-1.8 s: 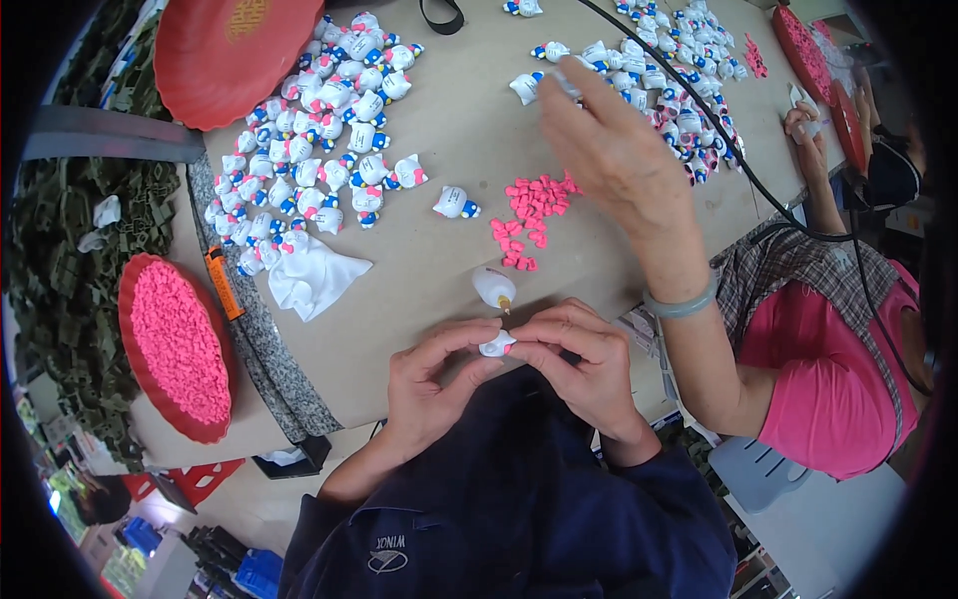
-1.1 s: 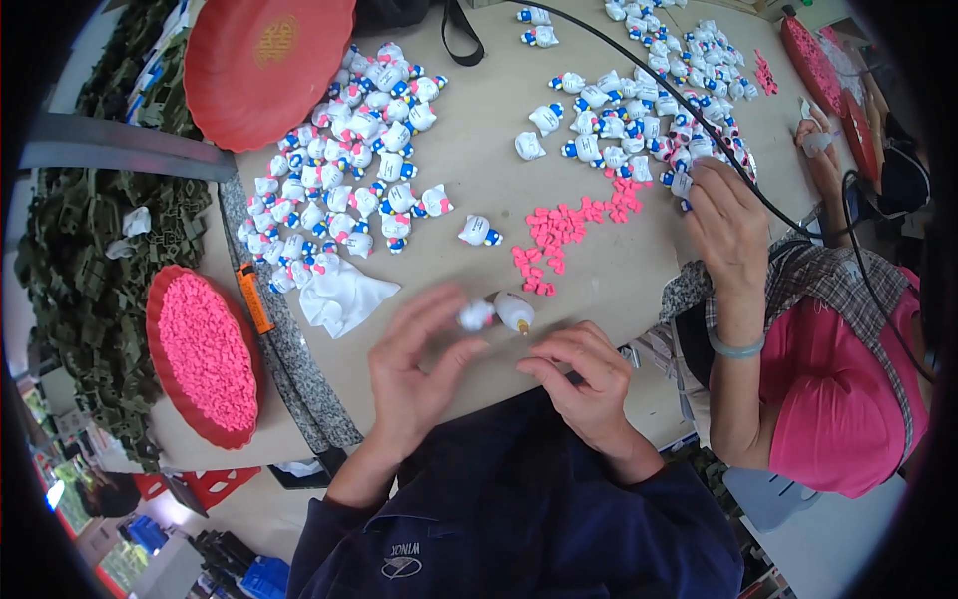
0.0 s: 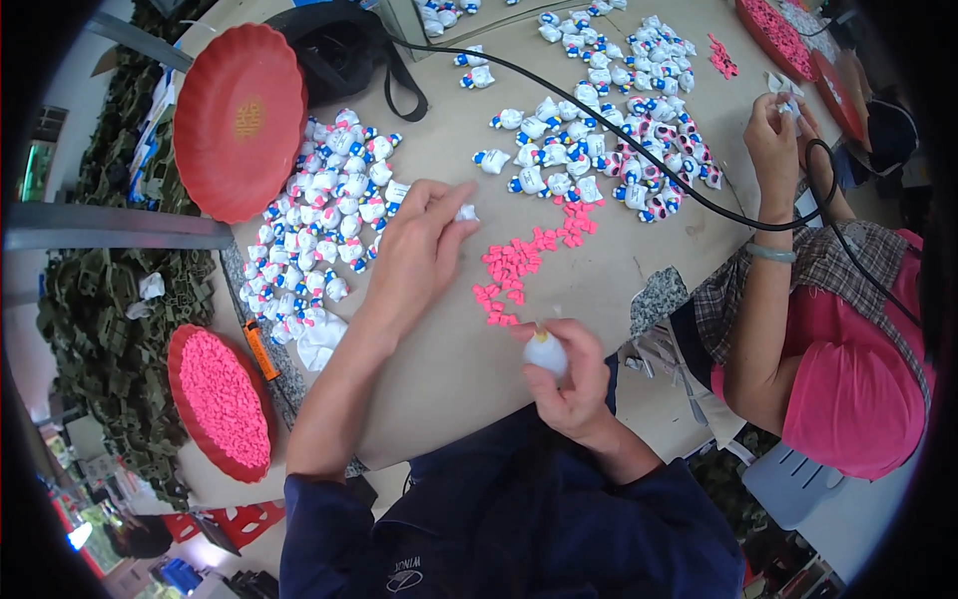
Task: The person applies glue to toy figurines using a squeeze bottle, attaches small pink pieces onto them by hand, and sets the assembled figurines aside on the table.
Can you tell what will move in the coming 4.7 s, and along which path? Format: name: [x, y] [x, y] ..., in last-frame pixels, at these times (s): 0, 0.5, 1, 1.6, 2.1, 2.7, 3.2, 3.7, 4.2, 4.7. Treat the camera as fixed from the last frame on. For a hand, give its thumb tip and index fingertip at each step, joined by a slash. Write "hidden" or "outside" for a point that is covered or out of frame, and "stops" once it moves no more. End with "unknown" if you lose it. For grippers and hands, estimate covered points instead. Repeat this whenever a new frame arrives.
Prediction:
glue squeeze bottle: [545, 353] [555, 370] [553, 369] [562, 364] [459, 351] stops
white and blue figurine: [464, 214] [460, 337] [465, 338] [456, 340] [433, 381] [466, 395] [473, 400] [473, 396] [515, 389] [655, 28]
small pink piece: hidden hidden hidden hidden hidden hidden [487, 396] [483, 402] [519, 391] hidden
left hand: [473, 230]/[469, 195] [462, 353]/[463, 316] [466, 354]/[466, 317] [459, 355]/[457, 318] [437, 396]/[431, 363] [468, 413]/[459, 382] [482, 416]/[475, 387] [481, 412]/[477, 376] [457, 417]/[471, 398] [404, 364]/[415, 353]
right hand: [515, 370]/[532, 332] [525, 385]/[535, 340] [529, 380]/[536, 341] [534, 377]/[544, 336] [477, 370]/[482, 340] [514, 381]/[505, 367] [498, 400]/[493, 385] [496, 401]/[491, 388] [526, 399]/[520, 364] [649, 33]/[647, 34]

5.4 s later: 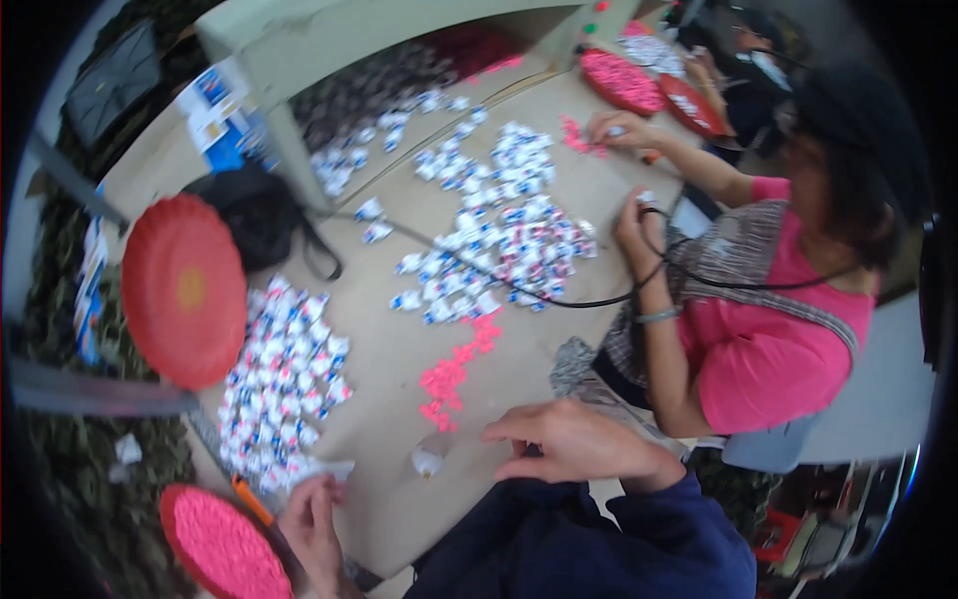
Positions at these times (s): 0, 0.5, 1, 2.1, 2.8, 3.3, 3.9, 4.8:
glue squeeze bottle: [428, 457] [429, 467] [463, 454] [509, 450] [510, 451] [505, 439] [436, 452] [436, 452]
white and blue figurine: [376, 231] [381, 227] [365, 379] [427, 456] [425, 456] [423, 460] [420, 498] [452, 486]
left hand: [321, 485]/[327, 474] [382, 237]/[375, 225] [389, 380]/[370, 354] [440, 467]/[423, 443] [437, 466]/[421, 444] [436, 473]/[419, 449] [434, 509]/[416, 487] [471, 498]/[451, 475]
right hand: [497, 470]/[481, 431] [418, 482]/[404, 449] [447, 476]/[446, 437] [488, 467]/[482, 438] [490, 466]/[482, 439] [491, 456]/[483, 421] [447, 461]/[444, 435] [475, 482]/[465, 475]

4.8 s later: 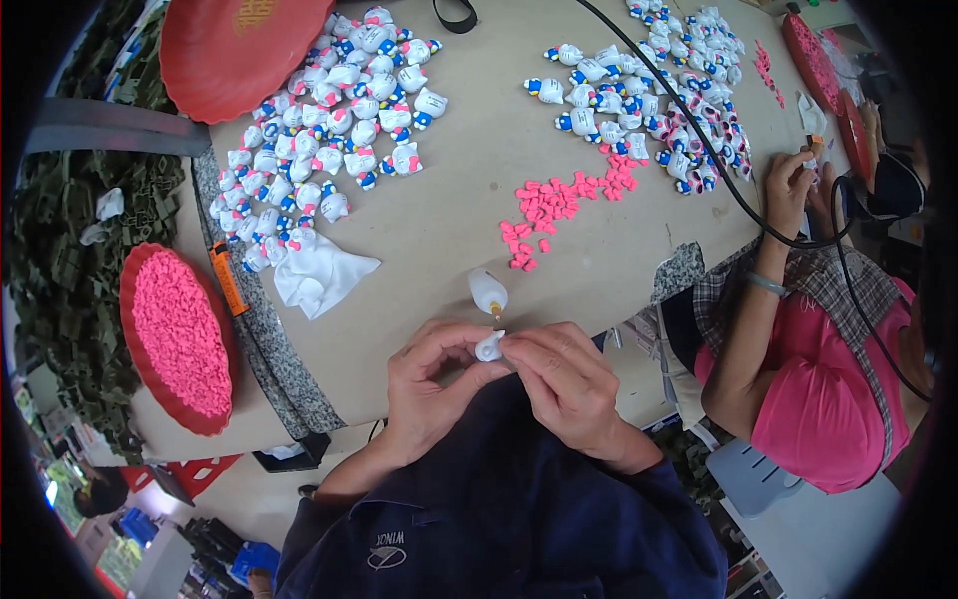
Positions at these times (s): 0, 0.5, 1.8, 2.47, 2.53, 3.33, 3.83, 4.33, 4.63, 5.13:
glue squeeze bottle: [488, 291] [488, 291] [619, 321] [576, 343] [576, 343] [578, 343] [581, 342] [559, 315] [492, 290] [494, 289]
white and blue figurine: [545, 90] [545, 90] [525, 201] [481, 292] [477, 301] [476, 300] [472, 298] [457, 312] [435, 321] [467, 339]
left hand: [498, 369]/[488, 330] [492, 366]/[492, 322] [517, 194]/[528, 161] unknown
right hand: [516, 352]/[513, 339] [511, 356]/[508, 338] [579, 330]/[609, 285] [539, 359]/[559, 313] [539, 357]/[560, 311] [542, 355]/[563, 310] [544, 355]/[567, 309] [542, 324]/[560, 290] [504, 317]/[519, 281] [551, 289]/[553, 274]

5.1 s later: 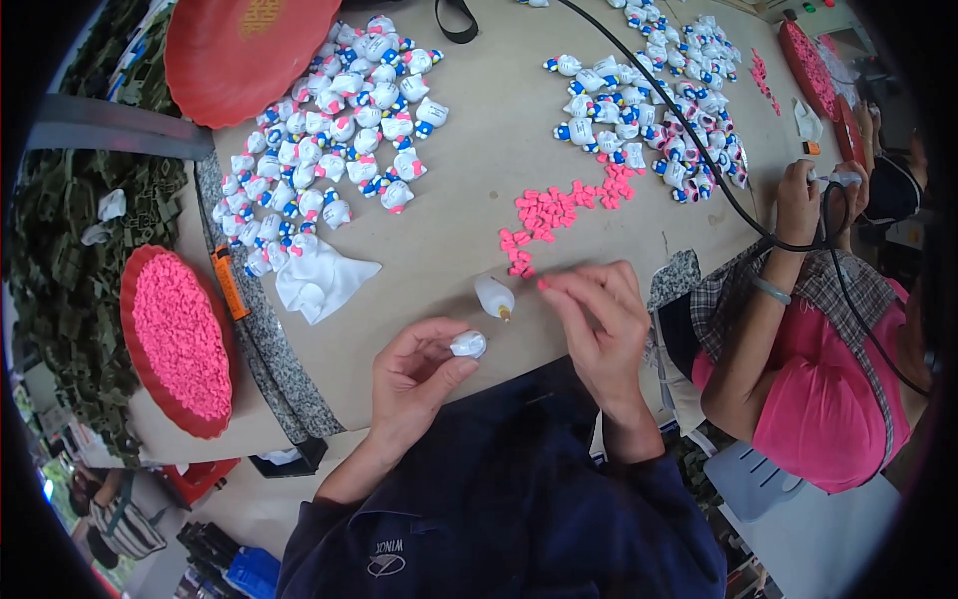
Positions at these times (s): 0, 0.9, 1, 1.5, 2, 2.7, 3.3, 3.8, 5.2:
glue squeeze bottle: [494, 297] [494, 297] [494, 297] [494, 297] [519, 310] [575, 345] [575, 342] [579, 340] [479, 290]
white and blue figurine: [467, 344] [493, 350] [490, 348] [427, 280] [395, 220] stops
white and blue figurine: [576, 132] [576, 132] [576, 132] [576, 132] [569, 130] [472, 297] [477, 296] [474, 297] [460, 348]
small pink piece: [542, 282] [503, 355] [500, 356] [440, 281] [423, 264] [399, 238] stops
left hand: [471, 364]/[463, 328] [497, 370]/[495, 331] [493, 367]/[493, 329] [437, 301]/[423, 263] [565, 149]/[568, 119] [472, 316]/[474, 274] [478, 318]/[479, 277] [476, 317]/[478, 275] [460, 365]/[461, 326]
right hand: [550, 296]/[552, 281] [512, 362]/[513, 341] [511, 360]/[512, 344] [510, 338]/[532, 311] [508, 319]/[527, 286] [540, 359]/[562, 312] [543, 353]/[561, 311] [549, 349]/[565, 311] [551, 281]/[555, 269]

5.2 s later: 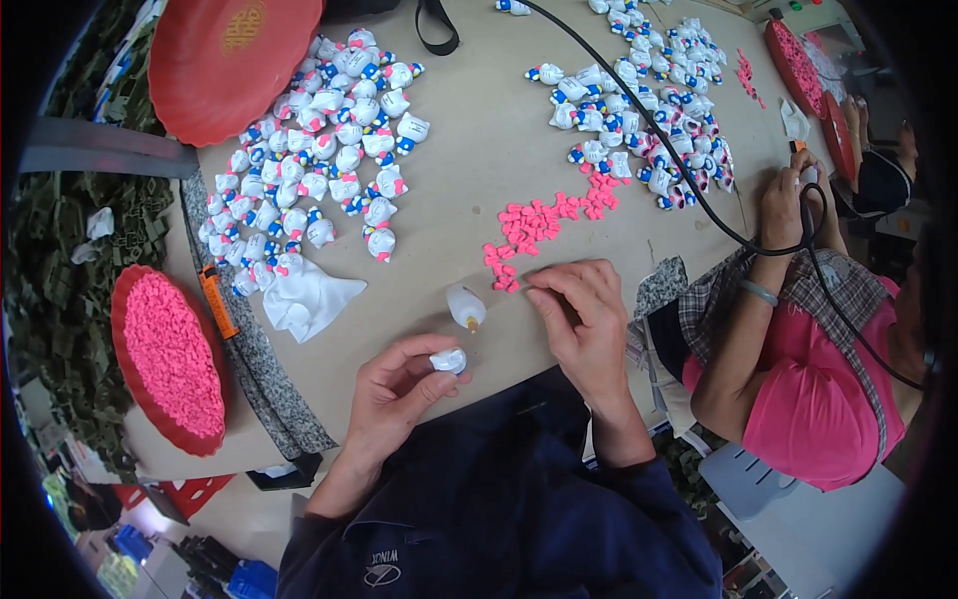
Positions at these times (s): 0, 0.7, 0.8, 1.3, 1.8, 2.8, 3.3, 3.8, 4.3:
glue squeeze bottle: [465, 307] [465, 307] [465, 307] [465, 307] [465, 307] [475, 319] [571, 335] [557, 349] [558, 344]
white and blue figurine: [448, 361] [471, 362] [475, 360] [479, 365] [472, 354] hidden hidden hidden hidden
white and blue figurine: [564, 115] [564, 115] [564, 115] [564, 115] [564, 115] [567, 110] [470, 266] [458, 308] [459, 305]
small pink piece: [515, 286] hidden hidden hidden [480, 362] hidden hidden hidden hidden
left hand: [448, 379]/[448, 339] [479, 381]/[463, 346] [483, 381]/[466, 347] [478, 381]/[477, 349] [471, 373]/[472, 331] [550, 124]/[557, 96] [461, 287]/[473, 247] [463, 329]/[458, 287] [464, 326]/[457, 285]
right hand: [536, 293]/[540, 280] [502, 358]/[495, 345] [501, 365]/[494, 353] [507, 374]/[499, 362] [494, 365]/[497, 348] [477, 335]/[486, 301] [539, 351]/[559, 300] [527, 363]/[546, 316] [524, 358]/[543, 313]

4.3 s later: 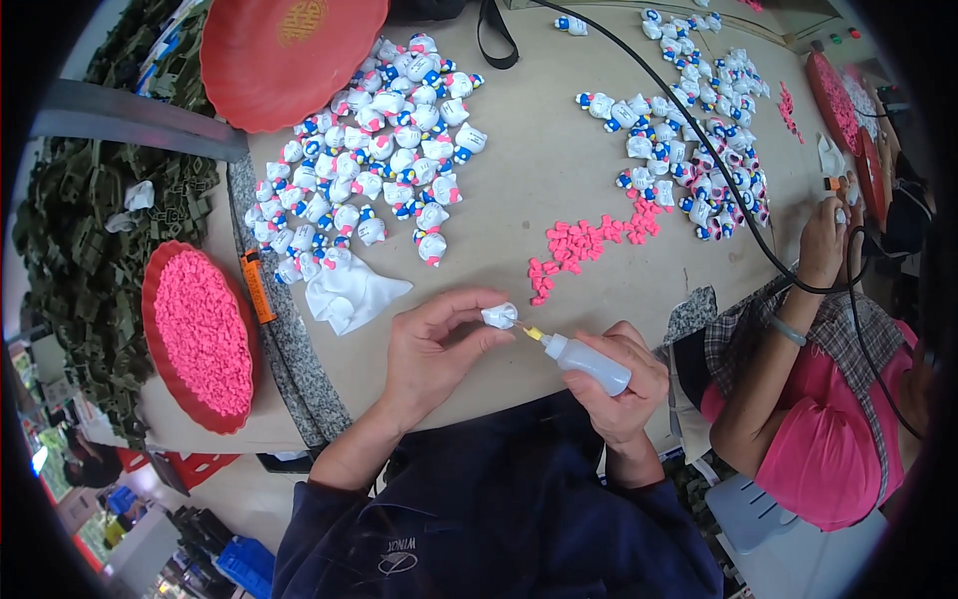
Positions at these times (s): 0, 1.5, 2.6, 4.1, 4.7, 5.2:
glue squeeze bottle: [591, 362] [497, 326] [497, 326] [497, 326] [498, 325] [553, 366]
white and blue figurine: [500, 316] [480, 372] [503, 377] [475, 365] [467, 373] [486, 374]
small pink piece: hidden hidden [514, 381] [482, 370] [476, 378] [493, 378]
left hand: [501, 336]/[500, 296] [480, 394]/[480, 355] [499, 393]/[502, 362] [474, 382]/[469, 347] [471, 385]/[466, 357] [492, 387]/[493, 359]
right hand: [556, 372]/[580, 331] [546, 320]/[545, 303] [524, 382]/[522, 368] [511, 373]/[520, 350] [495, 345]/[505, 303] [536, 375]/[542, 347]

